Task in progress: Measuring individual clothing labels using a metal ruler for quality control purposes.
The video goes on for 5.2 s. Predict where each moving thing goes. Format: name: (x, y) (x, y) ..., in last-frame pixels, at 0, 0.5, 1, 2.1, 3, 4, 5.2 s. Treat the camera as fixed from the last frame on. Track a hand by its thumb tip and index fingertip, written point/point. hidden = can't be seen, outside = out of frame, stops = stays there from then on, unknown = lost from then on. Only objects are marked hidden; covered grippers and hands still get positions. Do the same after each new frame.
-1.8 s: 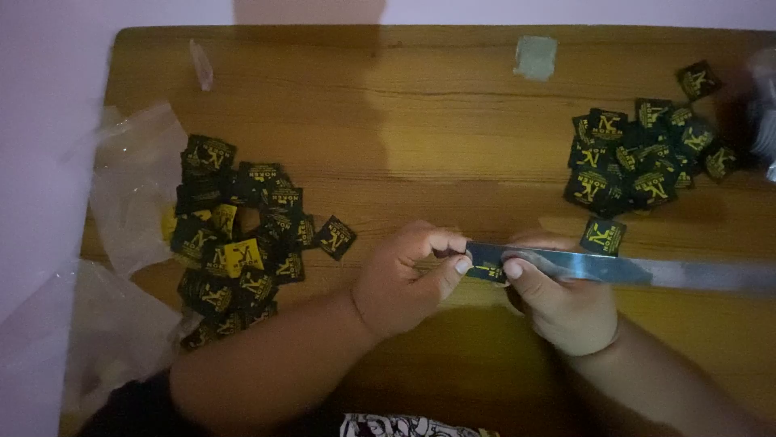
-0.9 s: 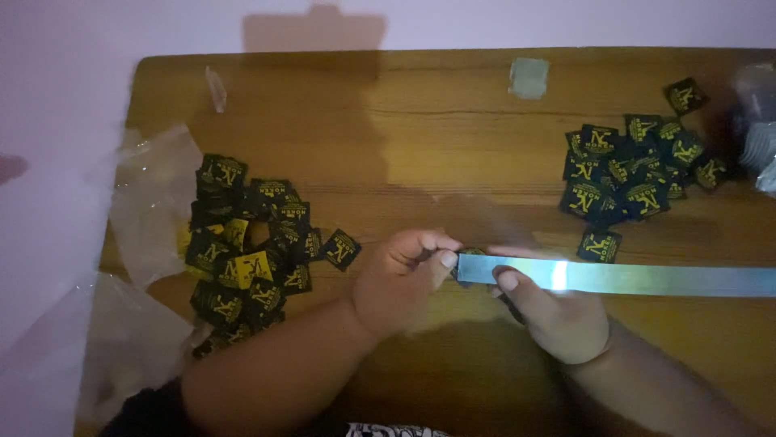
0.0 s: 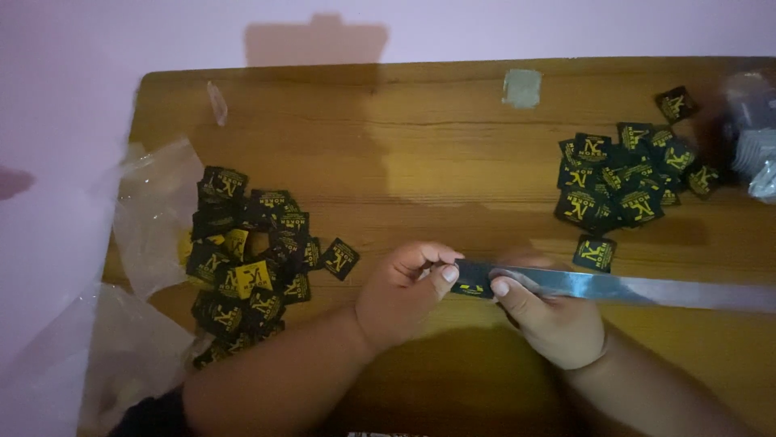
metal ruler: (624, 289) (615, 291) (617, 287) (627, 308) (633, 307) (629, 300) (632, 266)
left hand: (452, 273)/(456, 263) (454, 274)/(461, 269) (462, 292)/(475, 282) (453, 269)/(464, 265) (461, 279)/(456, 272) (460, 278)/(464, 262) (461, 277)/(461, 263)
right hand: (495, 279)/(490, 292) (500, 279)/(494, 291) (488, 298)/(495, 308) (489, 277)/(488, 307) (499, 278)/(482, 283) (502, 279)/(482, 291) (512, 278)/(503, 266)

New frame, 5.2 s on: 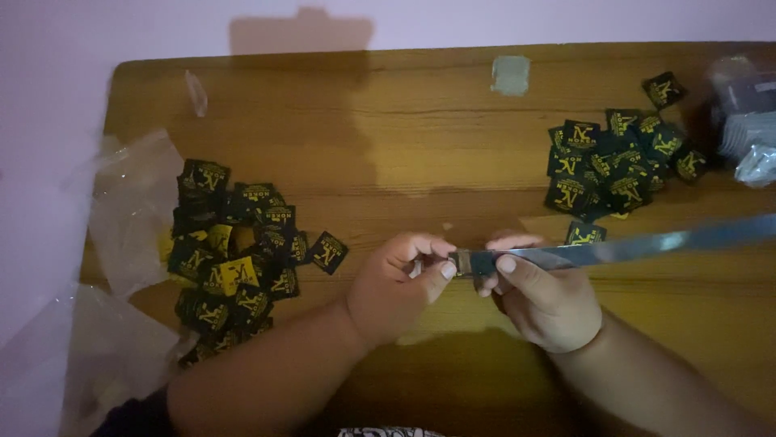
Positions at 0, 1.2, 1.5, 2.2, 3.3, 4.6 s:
metal ruler: (621, 250) (612, 255) (609, 263) (604, 278) (605, 292) (608, 289)
black and yellow clothing label: (470, 263) (460, 263) (460, 269) (435, 234) (455, 263) (461, 266)
left hand: (451, 267)/(451, 253) (445, 266)/(447, 252) (445, 268)/(446, 255) (411, 229)/(413, 229) (433, 250)/(443, 258) (441, 260)/(451, 257)
right hand: (502, 266)/(493, 255) (487, 271)/(479, 247) (486, 270)/(479, 278) (519, 270)/(475, 250) (494, 270)/(487, 255) (480, 259)/(475, 285)

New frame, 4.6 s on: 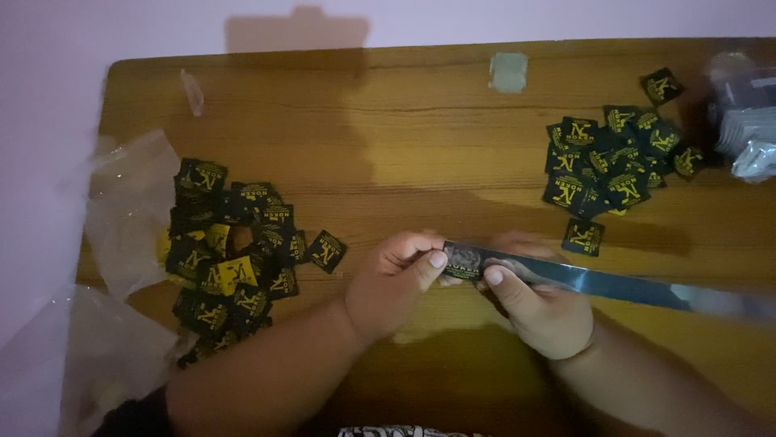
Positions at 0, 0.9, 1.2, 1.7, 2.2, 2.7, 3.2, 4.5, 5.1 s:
metal ruler: (609, 285) (649, 276) (623, 285) (627, 286) (628, 288) (607, 284) (616, 284) (609, 313) (609, 297)
black and yellow clothing label: (462, 263) (553, 164) stops
black and yellow clothing label: (325, 250) (325, 250) (325, 250) (397, 237) (419, 239) (456, 256) (461, 261) (461, 266) (453, 277)
left hand: (441, 257)/(452, 255) (461, 281)/(469, 275) (463, 295)/(462, 286) (462, 298)/(468, 264) (422, 253)/(428, 216) (438, 250)/(423, 220) (445, 257)/(433, 224) (451, 263)/(460, 243) (437, 257)/(448, 253)
right hand: (481, 256)/(476, 282) (580, 212)/(558, 193) (533, 253)/(521, 262) (523, 254)/(509, 262) (536, 252)/(516, 255) (497, 262)/(483, 263) (498, 262)/(477, 246) (478, 301)/(463, 301) (487, 286)/(474, 286)

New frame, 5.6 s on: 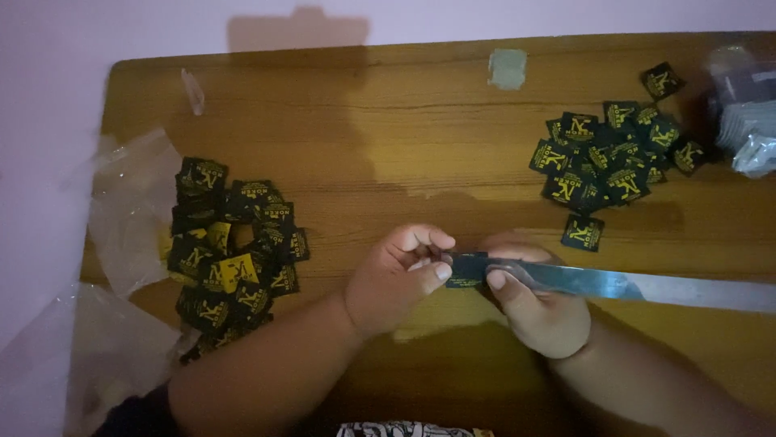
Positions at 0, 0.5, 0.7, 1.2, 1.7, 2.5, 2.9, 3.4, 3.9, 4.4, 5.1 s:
metal ruler: (616, 285) (612, 283) (612, 283) (610, 286) (611, 284) (613, 274) (620, 279) (610, 281) (601, 277) (598, 277) (610, 285)
left hand: (446, 269)/(449, 248) (448, 266)/(438, 242) (449, 268)/(445, 244) (448, 267)/(446, 248) (450, 267)/(448, 249) (440, 247)/(449, 247) (444, 262)/(447, 257) (445, 266)/(445, 258) (448, 267)/(448, 259) (447, 269)/(449, 263) (455, 270)/(456, 259)
right hand: (488, 271)/(490, 291) (483, 265)/(489, 286) (482, 256)/(491, 284) (478, 261)/(485, 286) (489, 267)/(486, 256) (474, 264)/(465, 267) (486, 262)/(485, 288) (488, 261)/(504, 294) (488, 260)/(505, 293) (491, 267)/(489, 277) (488, 263)/(485, 244)

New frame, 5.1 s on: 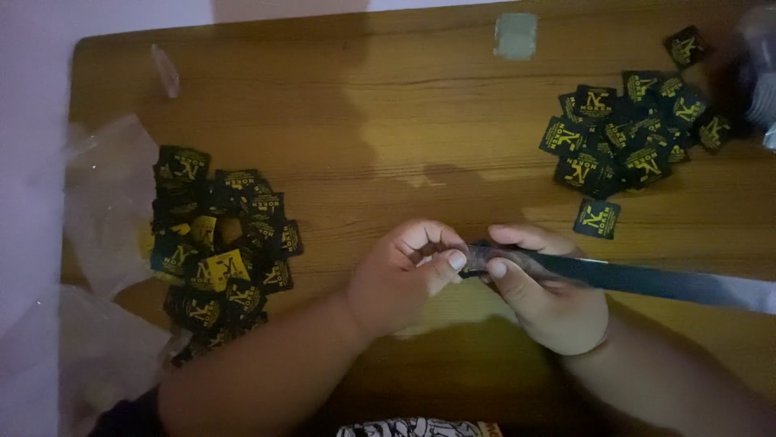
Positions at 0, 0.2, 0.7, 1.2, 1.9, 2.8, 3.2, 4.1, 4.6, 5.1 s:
left hand: (459, 262)/(459, 250) (462, 259)/(457, 252) (457, 251)/(464, 247) (457, 256)/(464, 254) (457, 258)/(461, 246) (456, 256)/(459, 252) (460, 263)/(458, 253) (464, 270)/(458, 262) (460, 263)/(462, 248) (438, 242)/(451, 245)
right hand: (495, 255)/(492, 234) (494, 255)/(501, 223) (483, 255)/(490, 210) (499, 258)/(490, 235) (492, 257)/(488, 221) (503, 256)/(493, 238) (504, 257)/(493, 240) (501, 254)/(492, 243) (499, 256)/(492, 245) (493, 260)/(481, 260)

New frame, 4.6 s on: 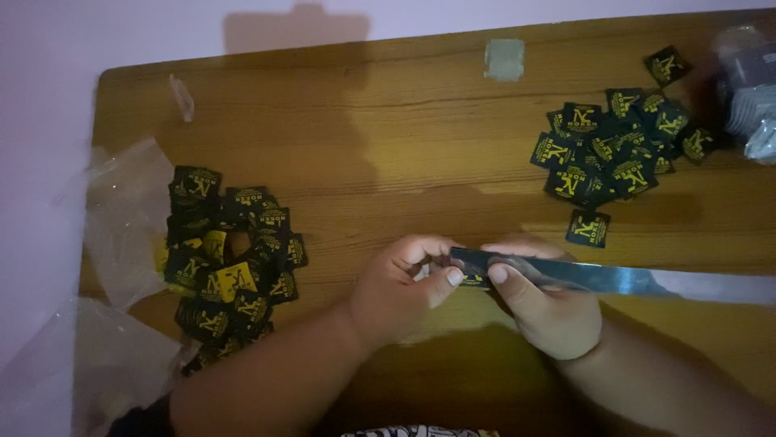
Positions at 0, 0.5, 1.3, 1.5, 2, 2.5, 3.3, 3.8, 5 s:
metal ruler: (621, 280) (616, 277) (624, 276) (625, 279) (623, 279) (623, 302) outside (734, 298) (272, 183)
black and yellow clothing label: (472, 271) (465, 277) (468, 255) (472, 261) (469, 266) (467, 257) hidden hidden hidden
left hand: (456, 272)/(458, 258) (436, 252)/(448, 256) (442, 253)/(449, 251) (461, 275)/(471, 258) (445, 266)/(447, 260) (449, 261)/(446, 256) (464, 278)/(468, 267) (488, 315)/(493, 298) (459, 308)/(469, 292)
right hand: (492, 264)/(486, 254) (486, 268)/(475, 268) (493, 260)/(483, 268) (491, 257)/(482, 268) (484, 259)/(475, 262) (509, 270)/(495, 249) (701, 206)/(667, 171) (668, 204)/(637, 158) (346, 219)/(342, 210)

